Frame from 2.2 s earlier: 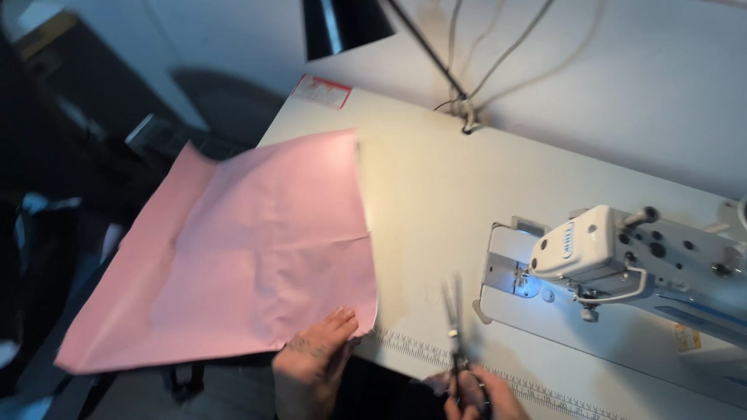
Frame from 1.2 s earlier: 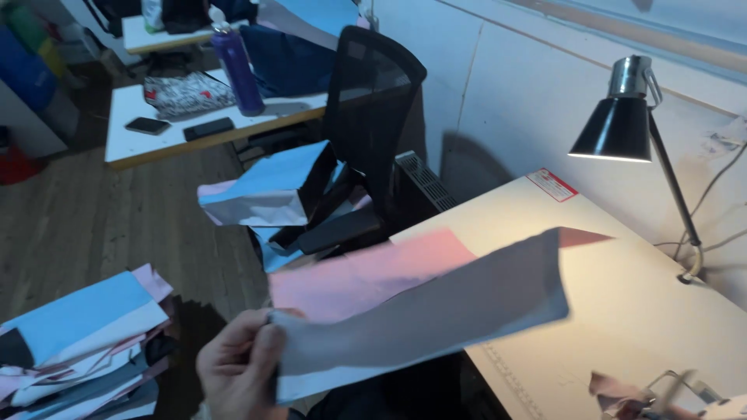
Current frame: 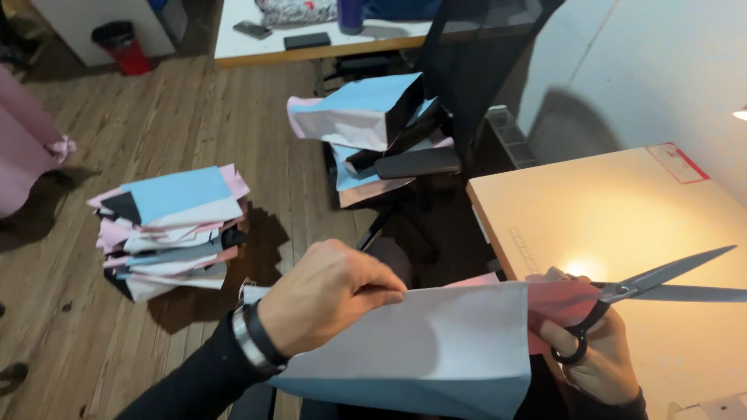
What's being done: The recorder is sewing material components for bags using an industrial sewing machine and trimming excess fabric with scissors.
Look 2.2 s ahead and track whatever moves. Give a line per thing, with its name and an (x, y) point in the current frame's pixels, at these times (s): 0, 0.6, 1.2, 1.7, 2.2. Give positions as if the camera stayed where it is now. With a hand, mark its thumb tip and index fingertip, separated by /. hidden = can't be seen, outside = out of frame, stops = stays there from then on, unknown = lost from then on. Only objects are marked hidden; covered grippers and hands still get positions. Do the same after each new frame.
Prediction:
pink, white, blue and black sewn bag piece: (420, 350) (453, 359) (474, 398) (474, 398) (518, 387)
black-handled scissors: (619, 292) (660, 317) (663, 393) (579, 350) outside
bunch of pink fabric trimmings: hidden (607, 314) hidden hidden outside
left hand: (397, 299)/(396, 291) (485, 221)/(491, 255) outside/(725, 301) outside outside/(562, 392)
right hand: (532, 323)/(527, 296) (591, 343)/(601, 318) outside/(714, 392) (587, 390)/(637, 353) outside

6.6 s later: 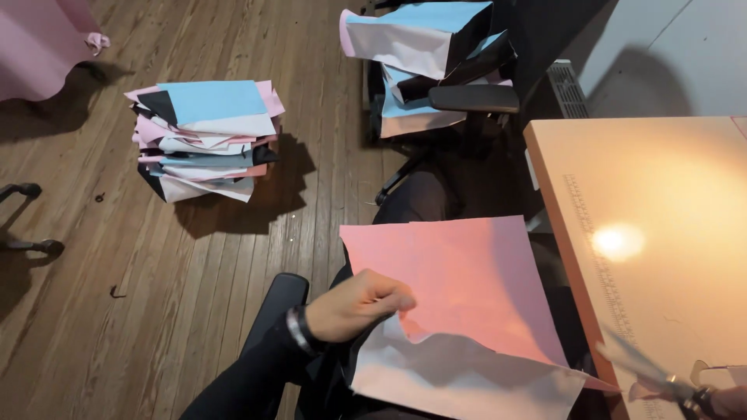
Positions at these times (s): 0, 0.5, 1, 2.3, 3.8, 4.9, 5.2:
pink, white, blue and black sewn bag piece: (461, 315) (449, 323) (453, 301) (418, 286) (444, 328) (443, 319) (438, 324)
black-handled scissors: hidden (699, 375) (635, 378) (528, 340) (509, 282) (585, 358) (612, 385)
bunch of pink fabric trimmings: hidden hidden (619, 344) hidden (530, 263) (561, 327) (570, 347)
left hand: (407, 306)/(401, 322) (334, 278)/(331, 302) (464, 301)/(453, 300) (518, 309)/(503, 318) (493, 258)/(475, 265) (331, 229)/(316, 227) (353, 221)/(352, 196)

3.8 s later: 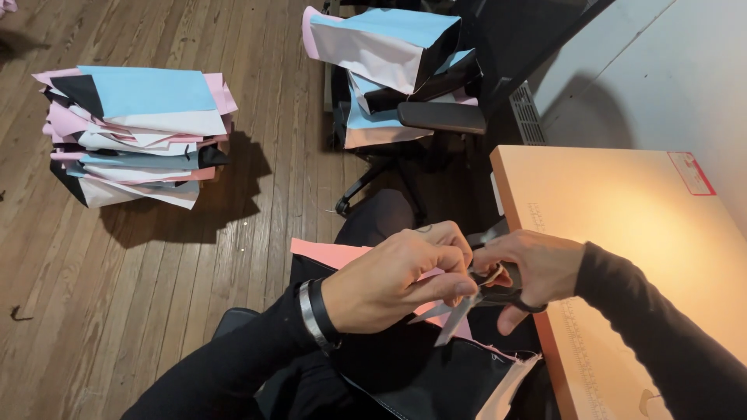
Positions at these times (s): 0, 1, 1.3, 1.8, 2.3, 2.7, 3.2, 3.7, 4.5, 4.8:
pink, white, blue and black sewn bag piece: (414, 350) (410, 331) (406, 340) (402, 326) (365, 284) (369, 267) (131, 336) (234, 245) (638, 226) (633, 249)
black-handled scissors: (479, 296) (549, 372) (572, 398) (606, 353) (617, 224) (578, 209) (704, 214) (608, 239) outside outside
bunch of pink fabric trimmings: (500, 278) (526, 341) (534, 360) (576, 324) (556, 266) (532, 194) (610, 192) (550, 186) (731, 343) outside
left hand: (474, 294)/(452, 297) (291, 238)/(275, 234) (317, 231)/(316, 203) (305, 339)/(315, 330) (200, 227)/(208, 225) (389, 264)/(398, 169) outside outside (481, 151)/(493, 148) (497, 244)/(510, 241)

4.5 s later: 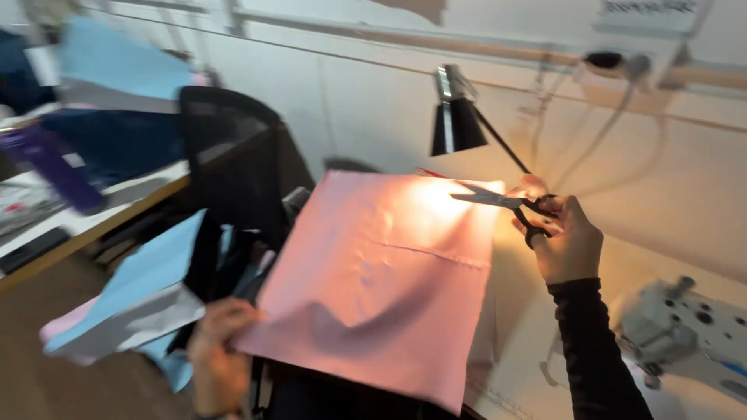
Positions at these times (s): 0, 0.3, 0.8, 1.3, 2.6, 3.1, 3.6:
pink, white, blue and black sewn bag piece: (379, 280) (410, 272) (414, 262) (414, 262) (414, 262) (414, 262) (407, 301)
black-handled scissors: (514, 204) (576, 273) (472, 361) outside (366, 387) (453, 359) (546, 328)
bunch of pink fabric trimmings: (485, 292) (527, 277) (455, 384) outside outside hidden hidden
left hand: (247, 329)/(254, 318) (339, 355)/(344, 345) (332, 302)/(315, 292) (334, 307)/(330, 310) (338, 317)/(334, 320) (275, 328)/(271, 331) (349, 395)/(325, 356)
right hand: (524, 228)/(534, 215) (527, 288)/(542, 280) unknown

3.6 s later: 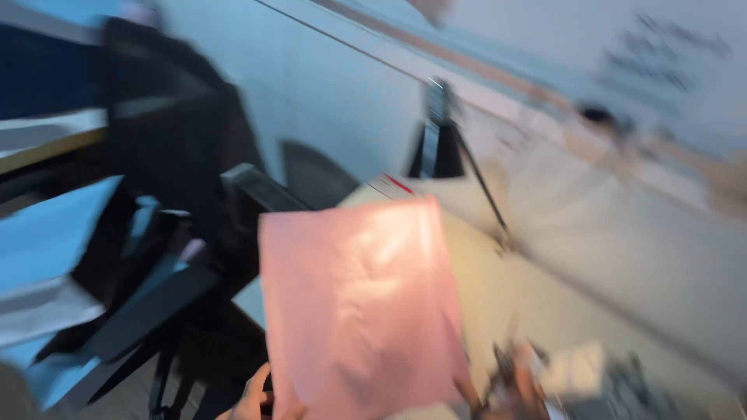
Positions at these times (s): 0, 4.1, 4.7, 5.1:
pink, white, blue and black sewn bag piece: (360, 309) outside outside outside
black-handled scissors: (504, 367) (361, 369) stops
left hand: (285, 408)/(262, 363) outside outside outside
right hand: (455, 402)/(477, 381) outside outside outside

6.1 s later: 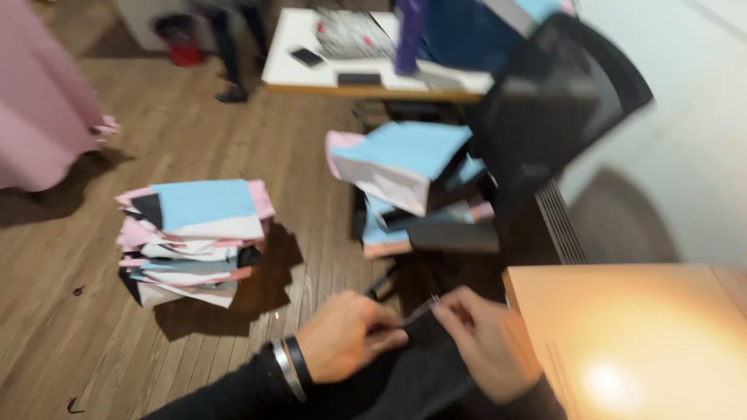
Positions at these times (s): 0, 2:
pink, white, blue and black sewn bag piece: (414, 373) (331, 348)
right hand: (433, 312)/(440, 309) (448, 353)/(450, 337)

